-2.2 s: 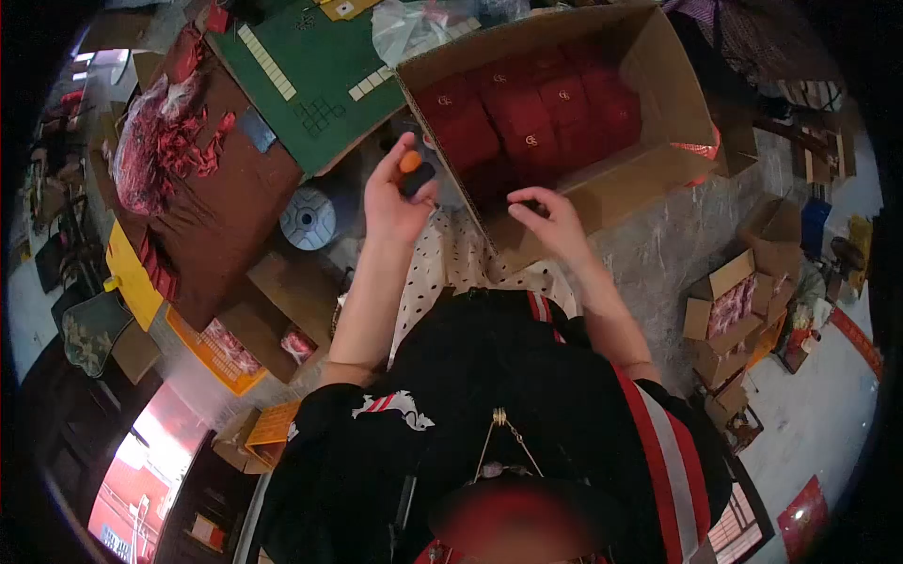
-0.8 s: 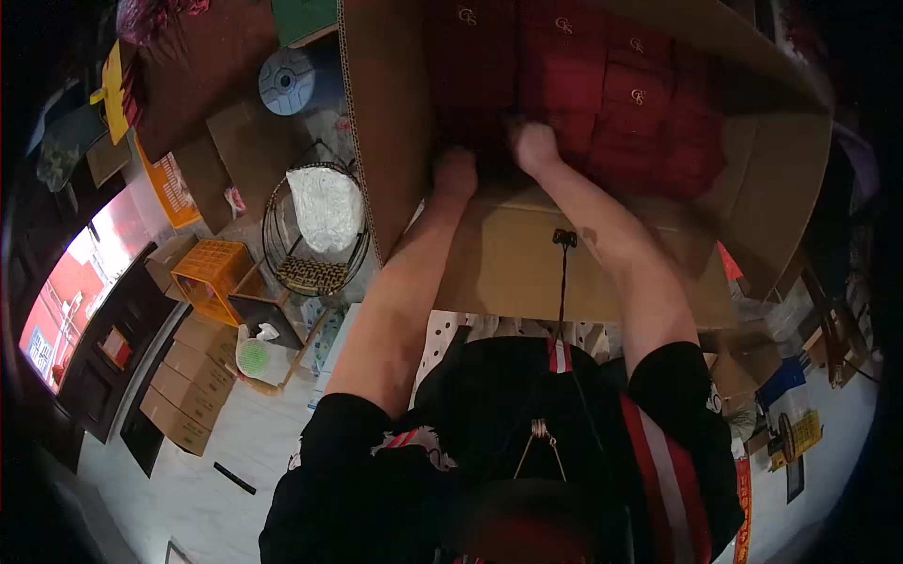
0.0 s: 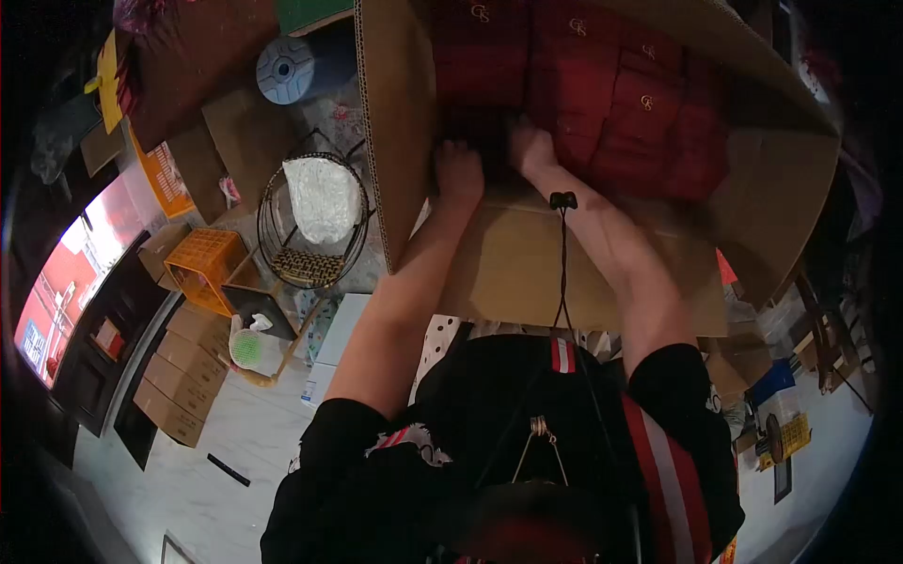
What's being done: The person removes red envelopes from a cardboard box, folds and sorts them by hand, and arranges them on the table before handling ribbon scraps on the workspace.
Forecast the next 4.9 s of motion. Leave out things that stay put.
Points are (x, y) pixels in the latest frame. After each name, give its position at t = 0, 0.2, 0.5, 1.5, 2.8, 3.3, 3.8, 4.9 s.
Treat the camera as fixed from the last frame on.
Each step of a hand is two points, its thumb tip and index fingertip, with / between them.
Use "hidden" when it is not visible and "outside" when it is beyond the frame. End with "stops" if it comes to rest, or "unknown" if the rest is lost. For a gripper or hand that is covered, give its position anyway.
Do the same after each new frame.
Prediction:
stack of red envelopes: hidden hidden hidden (502, 212) hidden (522, 158) (535, 162) (511, 231)
left hand: (467, 164)/(465, 162) (467, 160)/(467, 160) (473, 154)/(475, 156) (475, 158)/(483, 145) (469, 185)/(460, 148) (473, 167)/(469, 146) (474, 174)/(459, 148) (446, 239)/(438, 212)
right hand: (511, 140)/(514, 138) (513, 148)/(516, 146) (505, 145)/(506, 138) (509, 57)/(527, 20) (524, 40)/(530, 46) (573, 50)/(579, 43) (521, 55)/(500, 63) (507, 76)/(508, 90)

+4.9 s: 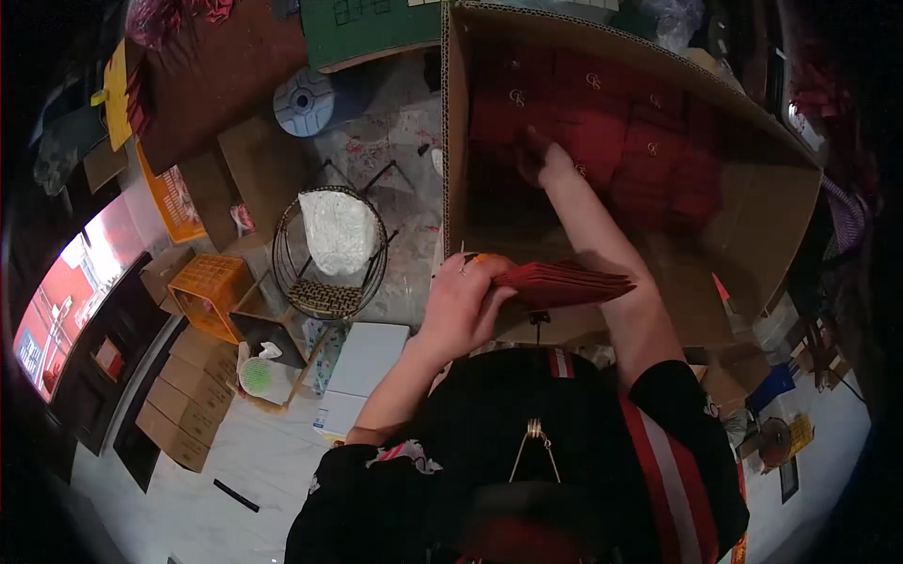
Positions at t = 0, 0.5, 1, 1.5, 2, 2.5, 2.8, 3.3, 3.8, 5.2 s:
stack of red envelopes: (562, 283) (566, 283) (560, 288) (555, 291) (537, 279) (476, 360) (467, 363) (422, 332) (411, 319) (440, 360)
left hand: (507, 290)/(505, 269) (516, 291)/(512, 269) (509, 293)/(505, 272) (499, 297)/(498, 277) (464, 280)/(465, 254) (436, 362)/(413, 299) (426, 364)/(421, 324) (389, 345)/(386, 309) (375, 329)/(378, 297) (395, 370)/(381, 324)
right hand: (530, 127)/(528, 137) (598, 157)/(592, 147) (609, 177)/(595, 165) (540, 111)/(534, 113) (594, 209)/(607, 172) (539, 390)/(522, 349) (529, 395)/(489, 355) (526, 78)/(518, 84) (531, 104)/(551, 106) (648, 174)/(647, 140)

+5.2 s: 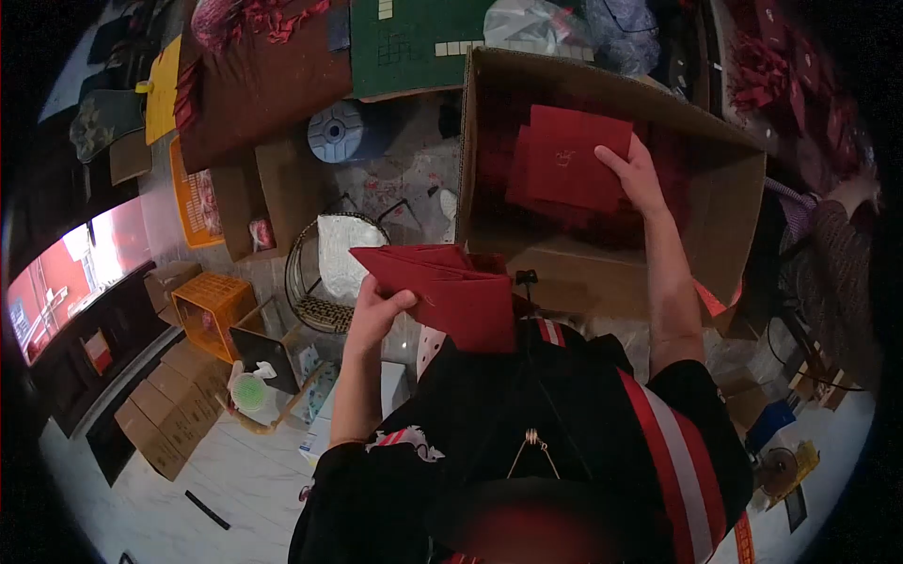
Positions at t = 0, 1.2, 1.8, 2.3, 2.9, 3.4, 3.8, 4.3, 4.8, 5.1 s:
stack of red envelopes: (449, 292) (296, 355) (304, 368) (305, 355) (326, 319) (315, 325) (318, 301) (244, 255) (173, 170) (175, 164)
left hand: (411, 293)/(403, 261) (277, 365)/(265, 330) (291, 388)/(287, 348) (290, 364)/(297, 328) (285, 303)/(290, 271) (281, 316)/(279, 273) (285, 297)/(264, 242) (224, 256)/(237, 232) (161, 177)/(170, 168) (171, 172)/(175, 171)
right hand: (597, 146)/(597, 129) (299, 334)/(294, 320) (281, 364)/(275, 339) (285, 369)/(288, 346) (318, 263)/(323, 250) (305, 291)/(316, 252) (317, 281)/(332, 228) (223, 230)/(241, 179) (167, 170)/(178, 138) (182, 132)/(193, 125)

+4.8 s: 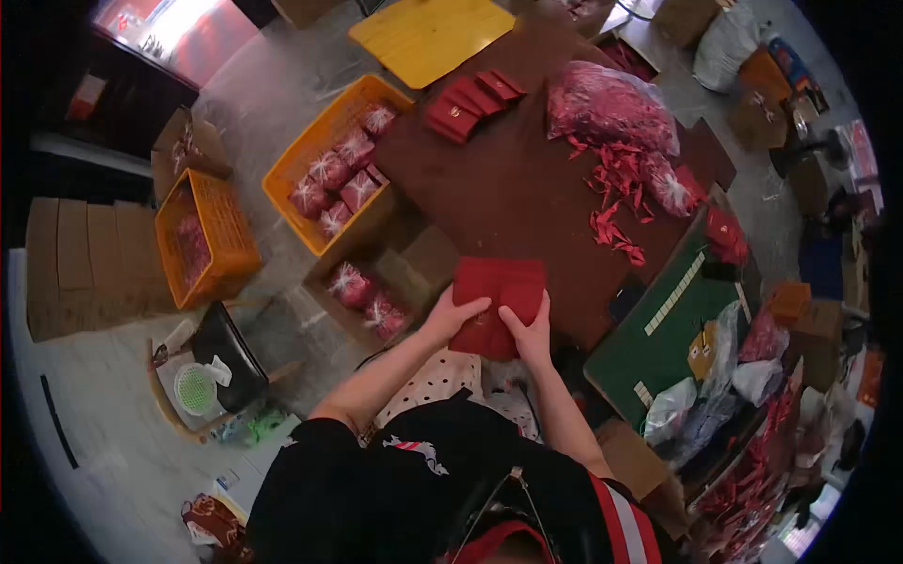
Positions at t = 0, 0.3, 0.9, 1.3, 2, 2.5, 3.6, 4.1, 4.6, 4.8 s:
stack of red envelopes: (497, 305) (415, 181) (416, 150) (416, 156) (416, 147) stops
stack of red envelopes: (453, 116) (453, 116) (453, 116) (453, 116) (453, 116) (453, 116) (464, 100) (462, 101) (456, 112) (456, 112)
left hand: (487, 299)/(484, 279) (401, 178)/(396, 174) (406, 145)/(398, 158) (404, 153)/(385, 170) (456, 205)/(443, 187) (460, 137)/(463, 101) (434, 147)/(431, 125) (419, 214)/(414, 199) (446, 245)/(442, 229) (479, 295)/(480, 273)
right hand: (505, 309)/(538, 281) (514, 236)/(517, 235) (507, 262)/(509, 265) (517, 159)/(516, 163) (514, 313)/(512, 313) (535, 115)/(530, 133) (479, 107)/(483, 107) (479, 106)/(496, 111) (516, 238)/(513, 238) (525, 358)/(522, 357)

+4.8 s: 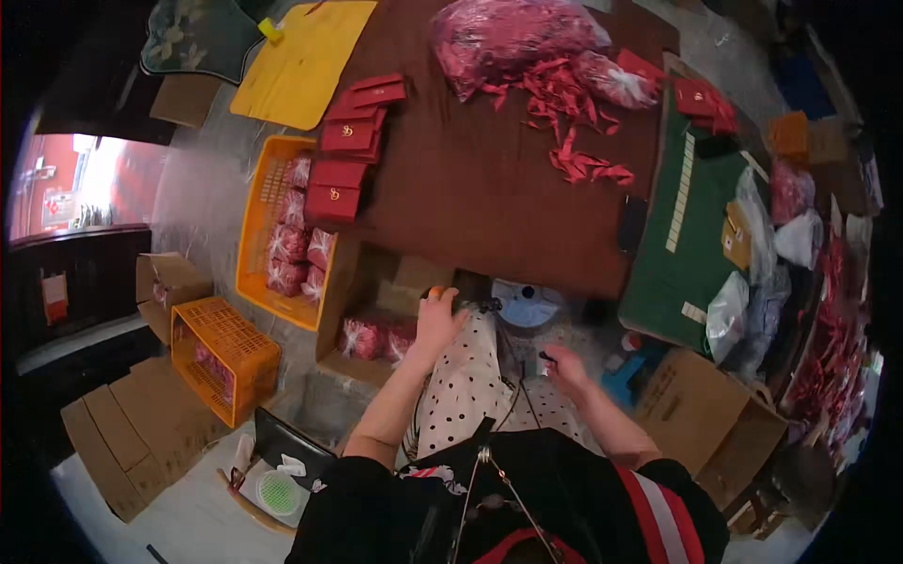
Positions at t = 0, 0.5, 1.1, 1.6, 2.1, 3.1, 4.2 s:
left hand: (463, 315)/(454, 290) (656, 468)/(670, 454) (706, 496)/(704, 493) (697, 469)/(699, 455) (662, 474)/(656, 470) (668, 462)/(664, 456) (663, 464)/(662, 461)
right hand: (548, 347)/(545, 346) (681, 496)/(681, 488) (702, 506)/(702, 501) (716, 479)/(722, 471) (692, 453)/(693, 445) (703, 420)/(704, 412) (666, 424)/(665, 427)

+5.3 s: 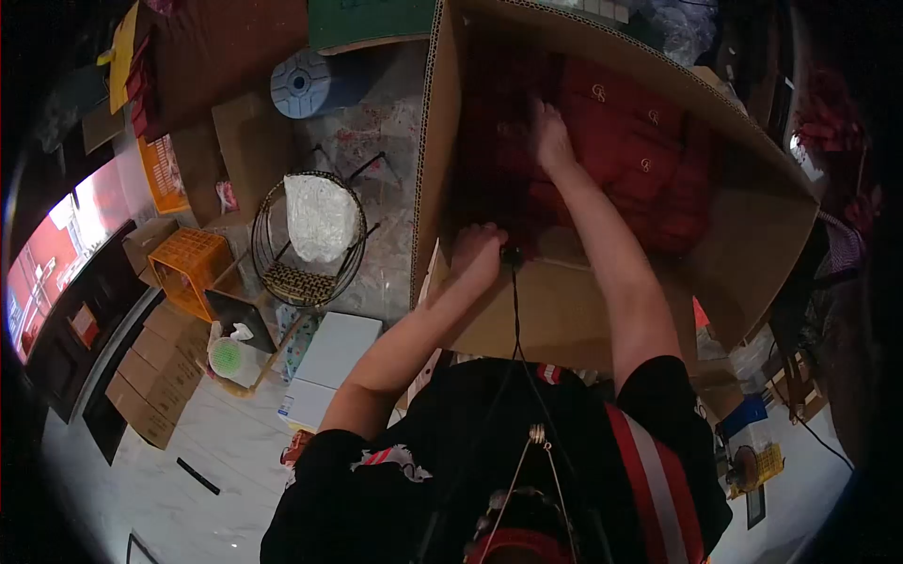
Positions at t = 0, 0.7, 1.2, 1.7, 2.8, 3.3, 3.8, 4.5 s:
stack of red envelopes: hidden hidden (532, 220) (533, 241) (553, 242) (550, 255) (553, 264) (554, 266)
left hand: (494, 245)/(498, 242) (501, 215)/(512, 203) (515, 228)/(512, 216) (499, 244)/(510, 233) (513, 256)/(550, 227) (512, 261)/(523, 244) (514, 266)/(532, 248) (512, 267)/(535, 246)
right hand: (522, 122)/(531, 98) (550, 164)/(538, 143) (526, 111)/(538, 89) (538, 86)/(535, 74) (511, 88)/(514, 77) (524, 87)/(529, 72) (523, 82)/(529, 61) (548, 77)/(561, 56)

